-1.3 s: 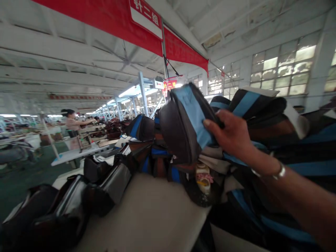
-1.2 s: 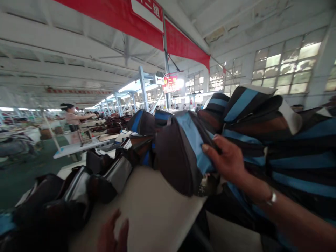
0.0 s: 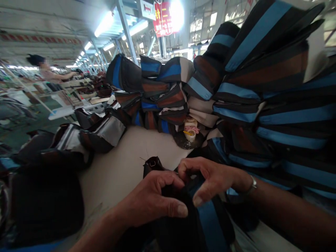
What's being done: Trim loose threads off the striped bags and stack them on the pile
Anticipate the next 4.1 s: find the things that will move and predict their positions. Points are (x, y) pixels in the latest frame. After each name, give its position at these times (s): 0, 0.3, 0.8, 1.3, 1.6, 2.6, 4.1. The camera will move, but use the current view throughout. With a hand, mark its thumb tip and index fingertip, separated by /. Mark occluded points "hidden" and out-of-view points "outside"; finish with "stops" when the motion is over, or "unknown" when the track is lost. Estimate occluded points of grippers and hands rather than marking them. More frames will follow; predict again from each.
dark bag with light blue stripe: (193, 220) (193, 211) (186, 196) (189, 195) (187, 194) (173, 185) (161, 192)
left hand: (191, 208)/(185, 198) (194, 192)/(187, 192) (180, 178)/(181, 183) (179, 171)/(176, 181) (187, 167)/(174, 180) (165, 160)/(162, 166) (155, 182)/(150, 189)
right hand: (197, 212)/(186, 182) (203, 210)/(191, 182) (183, 177)/(185, 173) (186, 172)/(185, 171) (195, 173)/(189, 177) (166, 166)/(171, 164) (164, 170)/(158, 169)

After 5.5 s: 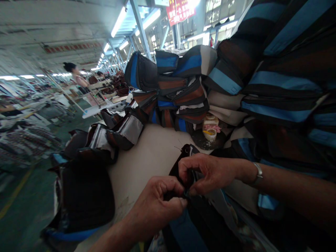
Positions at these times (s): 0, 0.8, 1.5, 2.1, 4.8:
dark bag with light blue stripe: (193, 216) (196, 213) (203, 212) (199, 216) hidden
left hand: (184, 203)/(182, 207) (185, 198)/(187, 201) (182, 196)/(186, 199) (179, 192)/(184, 198) unknown
right hand: (192, 200)/(187, 185) (195, 194)/(191, 182) (195, 189)/(191, 190) (200, 189)/(196, 195) unknown

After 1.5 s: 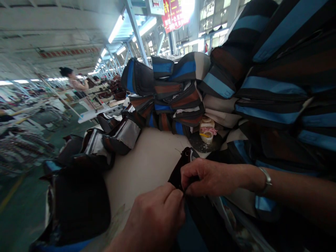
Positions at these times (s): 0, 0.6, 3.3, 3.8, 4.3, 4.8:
dark bag with light blue stripe: (198, 217) (194, 221) hidden (194, 213) (205, 188) (200, 181)
right hand: (191, 194)/(187, 194) (196, 194)/(192, 199) unknown

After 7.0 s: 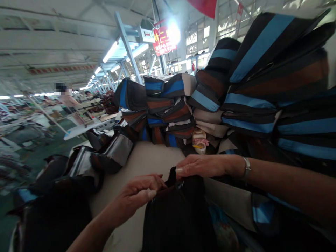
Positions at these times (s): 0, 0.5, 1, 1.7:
dark bag with light blue stripe: (177, 216) (166, 249) (170, 247) (176, 240)
left hand: (157, 190)/(150, 202) (167, 234)/(167, 229) (168, 224)/(166, 225) (158, 210)/(165, 217)
right hand: (177, 180)/(184, 188) (173, 239)/(171, 220) (175, 235)/(176, 215) (177, 210)/(175, 209)

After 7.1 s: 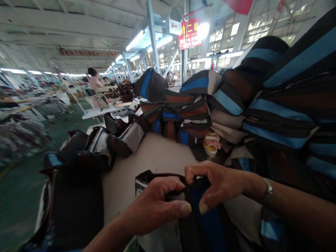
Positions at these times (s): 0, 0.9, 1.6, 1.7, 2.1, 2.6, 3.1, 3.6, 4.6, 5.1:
dark bag with royal blue stripe: (186, 217) (184, 209) (186, 213) (191, 212) (202, 210) (168, 227) (174, 230) (176, 227) (179, 238) (188, 207)
left hand: (194, 210)/(189, 207) (186, 185)/(183, 195) (193, 190)/(180, 203) (194, 192)/(185, 205) (182, 180)/(183, 188) (159, 216)/(165, 210) (172, 215)/(171, 220) (172, 205)/(169, 212) (181, 223)/(173, 233) (185, 222)/(175, 235)
right hand: (204, 223)/(193, 189) (188, 188)/(189, 187) (203, 191)/(198, 196) (202, 179)/(200, 187) (194, 179)/(199, 181) (180, 217)/(180, 206) (181, 217)/(180, 205) (183, 199)/(179, 203) (188, 199)/(184, 202) (187, 228)/(192, 229)

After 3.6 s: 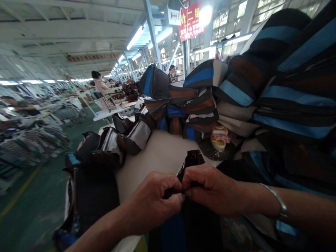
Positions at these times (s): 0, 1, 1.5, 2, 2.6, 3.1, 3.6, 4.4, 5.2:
dark bag with royal blue stripe: (186, 219) (190, 230) (197, 201) (177, 191) (191, 200) (184, 210) (184, 213) (186, 216) (199, 228)
left hand: (181, 199)/(179, 205) (191, 215)/(184, 224) (195, 214)/(186, 226) (157, 166)/(159, 167) (187, 176)/(177, 175) (202, 195)/(199, 189) (194, 197)/(194, 197) (187, 194)/(192, 202) (205, 210)/(197, 217)
right hand: (192, 193)/(188, 197) (197, 193)/(193, 196) (198, 220)/(203, 221) (213, 179)/(216, 174) (211, 188)/(210, 182) (203, 191)/(205, 189) (204, 197)/(206, 194) (202, 196)/(201, 195) (219, 211)/(223, 209)

